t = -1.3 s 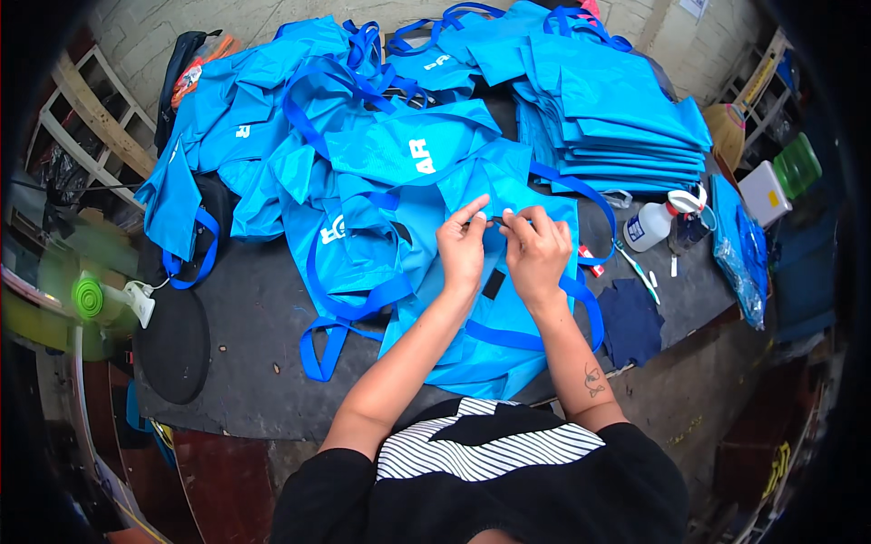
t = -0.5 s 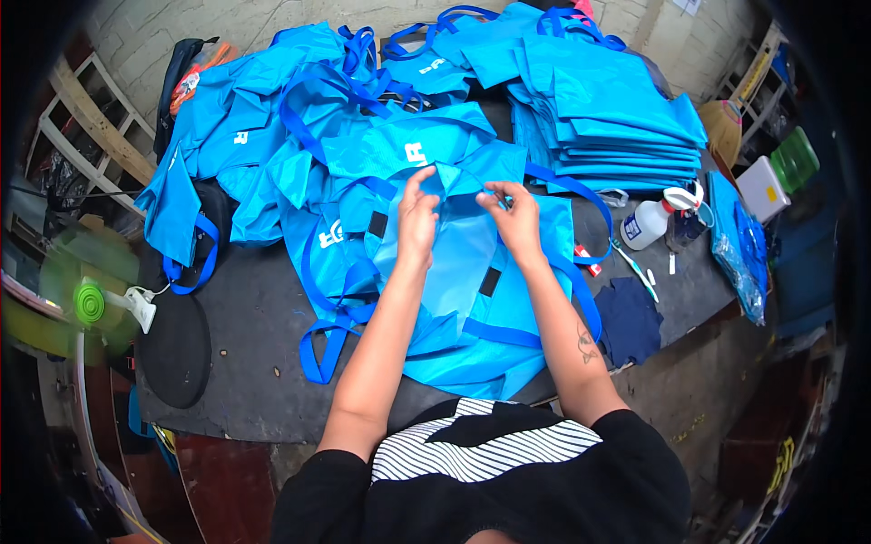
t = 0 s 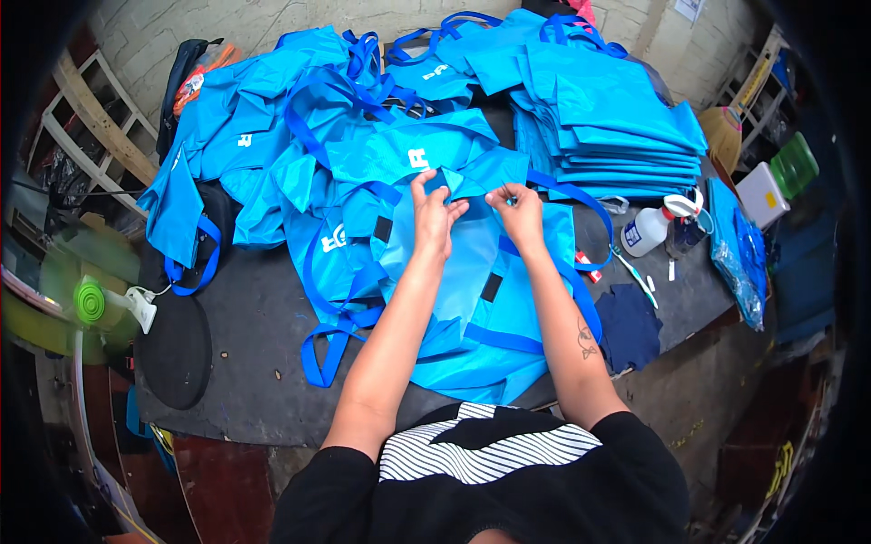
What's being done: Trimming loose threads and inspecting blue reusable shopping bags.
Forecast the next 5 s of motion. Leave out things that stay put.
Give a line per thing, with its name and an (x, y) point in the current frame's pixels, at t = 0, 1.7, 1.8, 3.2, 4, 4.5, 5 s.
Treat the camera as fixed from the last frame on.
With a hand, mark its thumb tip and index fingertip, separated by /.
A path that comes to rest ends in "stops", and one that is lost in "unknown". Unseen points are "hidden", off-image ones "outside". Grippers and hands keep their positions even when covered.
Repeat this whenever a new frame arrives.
thread snips: (510, 200) (502, 220) (501, 220) (508, 222) (497, 234) stops
left hand: (445, 187)/(437, 172) (465, 208)/(468, 214) (465, 209)/(469, 214) (468, 221)/(470, 213) (472, 221)/(479, 209) (470, 221)/(474, 209) (472, 218)/(471, 207)
right hand: (488, 193)/(496, 186) (489, 224)/(502, 216) (489, 225)/(502, 218) (489, 222)/(503, 213) (494, 238)/(502, 230) (489, 235)/(493, 232) (489, 231)/(500, 224)

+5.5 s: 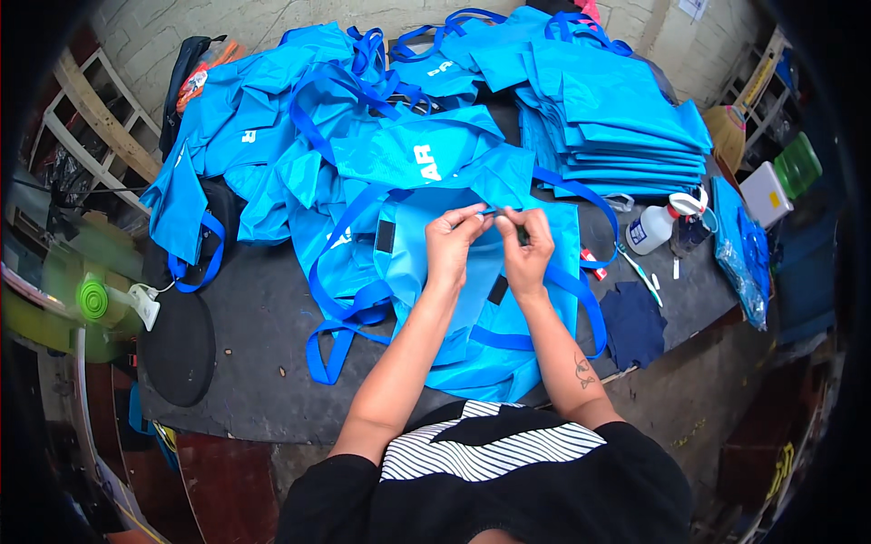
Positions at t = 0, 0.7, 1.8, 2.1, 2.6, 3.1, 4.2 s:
blue shopping bag: (479, 286) (476, 284) (475, 281) (457, 245) (449, 255) stops
thread snips: (514, 224) (513, 206) (502, 192) (537, 201) (484, 284) (478, 296) (483, 287)
left hand: (477, 213)/(480, 207) (440, 165)/(466, 195) (468, 174)/(473, 184) (435, 104)/(445, 111) (442, 306)/(435, 273) (443, 297)/(437, 286) (447, 296)/(425, 305)
right hand: (497, 221)/(510, 213) (496, 207)/(510, 194) (496, 191)/(505, 187) (511, 207)/(529, 190) (464, 299)/(472, 267) (469, 304)/(477, 290) (471, 293)/(479, 282)

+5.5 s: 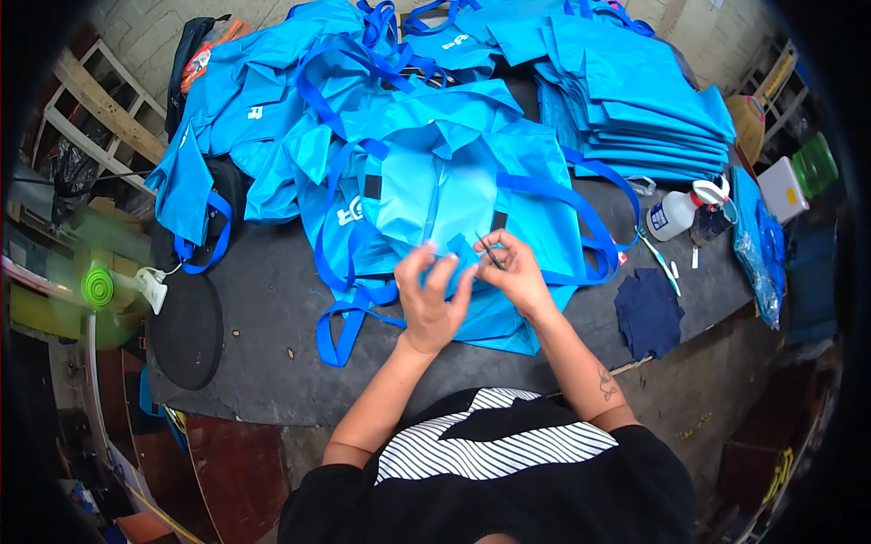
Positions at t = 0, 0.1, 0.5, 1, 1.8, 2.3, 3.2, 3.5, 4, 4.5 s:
blue shopping bag: (465, 228) (465, 228) (464, 228) (463, 228) (464, 230) (466, 232) (439, 240) (449, 237) (466, 195) (546, 83)
thread snips: (490, 253) (493, 237) (492, 260) (492, 257) (496, 267) (596, 247) (640, 290) stops
left hand: (465, 270)/(448, 259) (471, 279)/(465, 272) (456, 264)/(450, 263) (461, 264)/(453, 264) (459, 266)/(459, 271) (441, 270)/(433, 246) (283, 272)/(278, 272) (472, 358)/(468, 340) (367, 256)/(352, 251) (465, 273)/(479, 215)
right hand: (474, 265)/(477, 246) (476, 254)/(478, 239) (479, 262)/(490, 246) (482, 260)/(491, 250) (488, 270)/(499, 260) (574, 237)/(581, 229) (552, 193)/(565, 172) (567, 188)/(571, 172) (471, 159)/(456, 123) outside

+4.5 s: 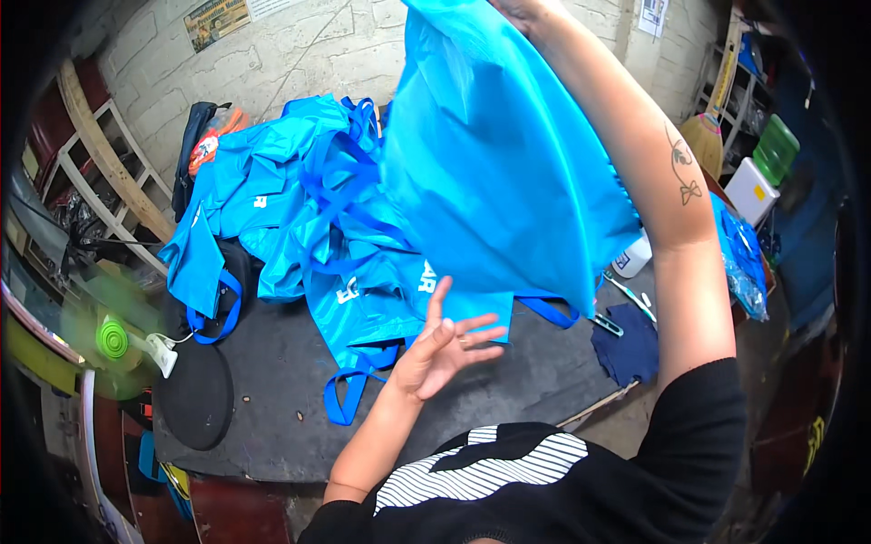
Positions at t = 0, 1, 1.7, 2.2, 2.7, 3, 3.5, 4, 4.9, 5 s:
blue shopping bag: (497, 163) (420, 196) (438, 298) (448, 321) (458, 338) (458, 345) (459, 350) (462, 349) stops
left hand: (443, 320)/(454, 280) (294, 268)/(279, 233) (364, 384)/(338, 355) (352, 398)/(346, 392) (353, 409)/(351, 412) (360, 413)/(354, 410) (346, 379)/(339, 374) (432, 256)/(435, 243) (489, 248)/(475, 241) (479, 239)/(463, 229)
right hand: (490, 8)/(471, 4) (572, 190)/(574, 174) (569, 304)/(582, 270) (578, 328)/(583, 320) (587, 358)/(588, 355) (579, 364)/(583, 364) (569, 325)/(573, 320) (518, 263)/(514, 249) (529, 233)/(517, 233) (520, 250)/(518, 236)

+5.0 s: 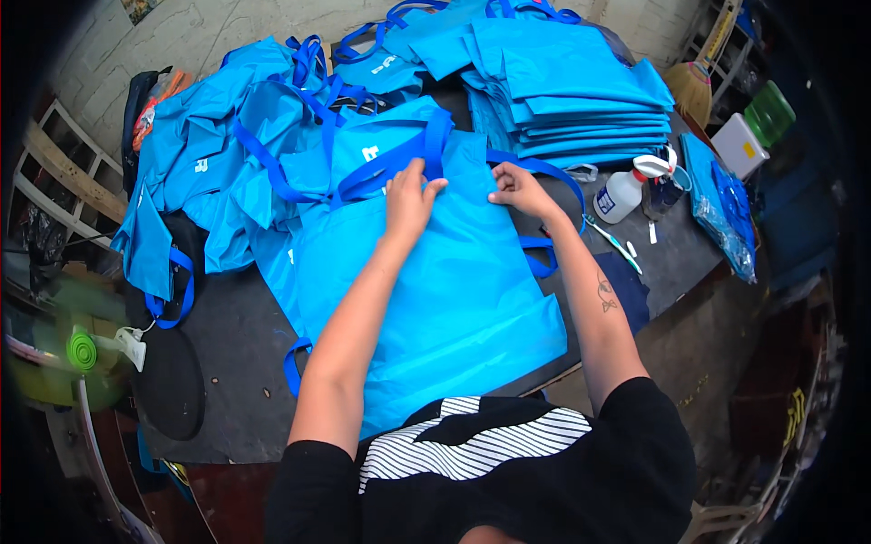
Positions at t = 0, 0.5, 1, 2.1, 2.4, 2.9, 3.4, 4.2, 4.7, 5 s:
blue shopping bag: (435, 302) (431, 298) (422, 297) (433, 298) (438, 303) outside (574, 77) stops
blue shopping bag: (391, 143) (391, 143) (391, 143) (391, 143) (391, 143) (391, 143) (391, 143) (389, 215) (363, 266) (340, 284)
thread snips: (588, 275) (588, 275) (588, 275) (588, 275) (588, 275) (588, 275) (588, 275) (578, 276) (525, 229) (493, 222)
left hand: (442, 181)/(423, 171) (429, 256)/(415, 216) (377, 359)/(365, 323) (360, 397)/(348, 395) (309, 368)/(317, 345) outside (492, 109)/(473, 84) (339, 236)/(306, 224) (251, 294)/(250, 291) (237, 313)/(205, 300)
right hand: (490, 191)/(488, 176) (477, 221)/(479, 186) (519, 292)/(521, 263) (545, 315)/(563, 304) (538, 245)/(545, 238) outside (640, 106)/(652, 92) (582, 277)/(586, 273) (512, 224)/(522, 227) (477, 226)/(490, 214)

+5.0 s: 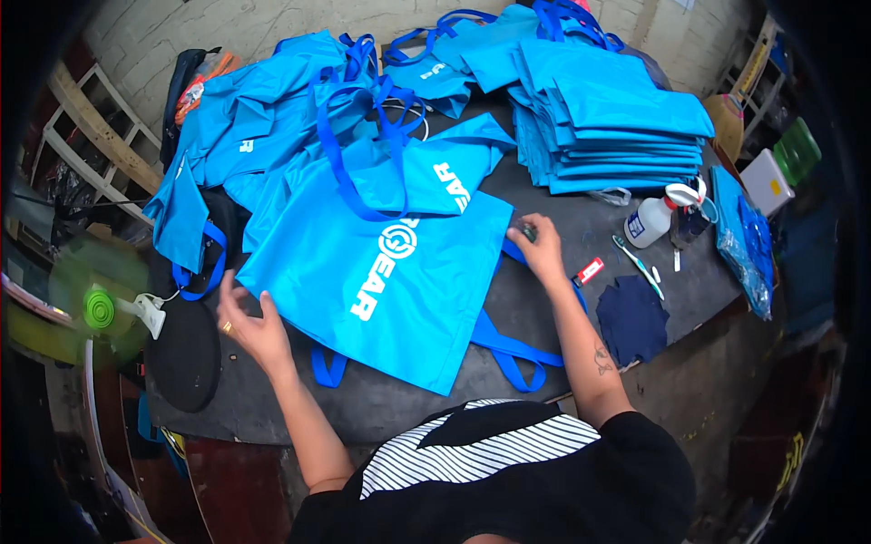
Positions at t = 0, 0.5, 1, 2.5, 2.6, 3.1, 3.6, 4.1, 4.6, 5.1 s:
blue shopping bag: (381, 272) (384, 267) (400, 276) (437, 279) (441, 275) (437, 306) (440, 307) (442, 314) (437, 317) (436, 319)
thread snips: (528, 233) (619, 290) (564, 255) (519, 165) (518, 177) (531, 202) (527, 210) (537, 226) (554, 238) (552, 236)
left hand: (268, 290)/(238, 273) (543, 337)/(547, 321) (509, 196)/(522, 200) (446, 353)/(442, 291) (447, 349)/(439, 290) (489, 213)/(489, 189) (504, 226)/(497, 207) (527, 234)/(517, 214) stops
right hand: (513, 235)/(525, 224) (606, 283)/(602, 294) (579, 233)/(547, 228) (503, 174)/(520, 169) (505, 187)/(524, 179) (513, 212)/(509, 210) (512, 211)/(504, 214) (526, 223)/(535, 225) (536, 237)/(546, 228) (533, 234)/(545, 231)

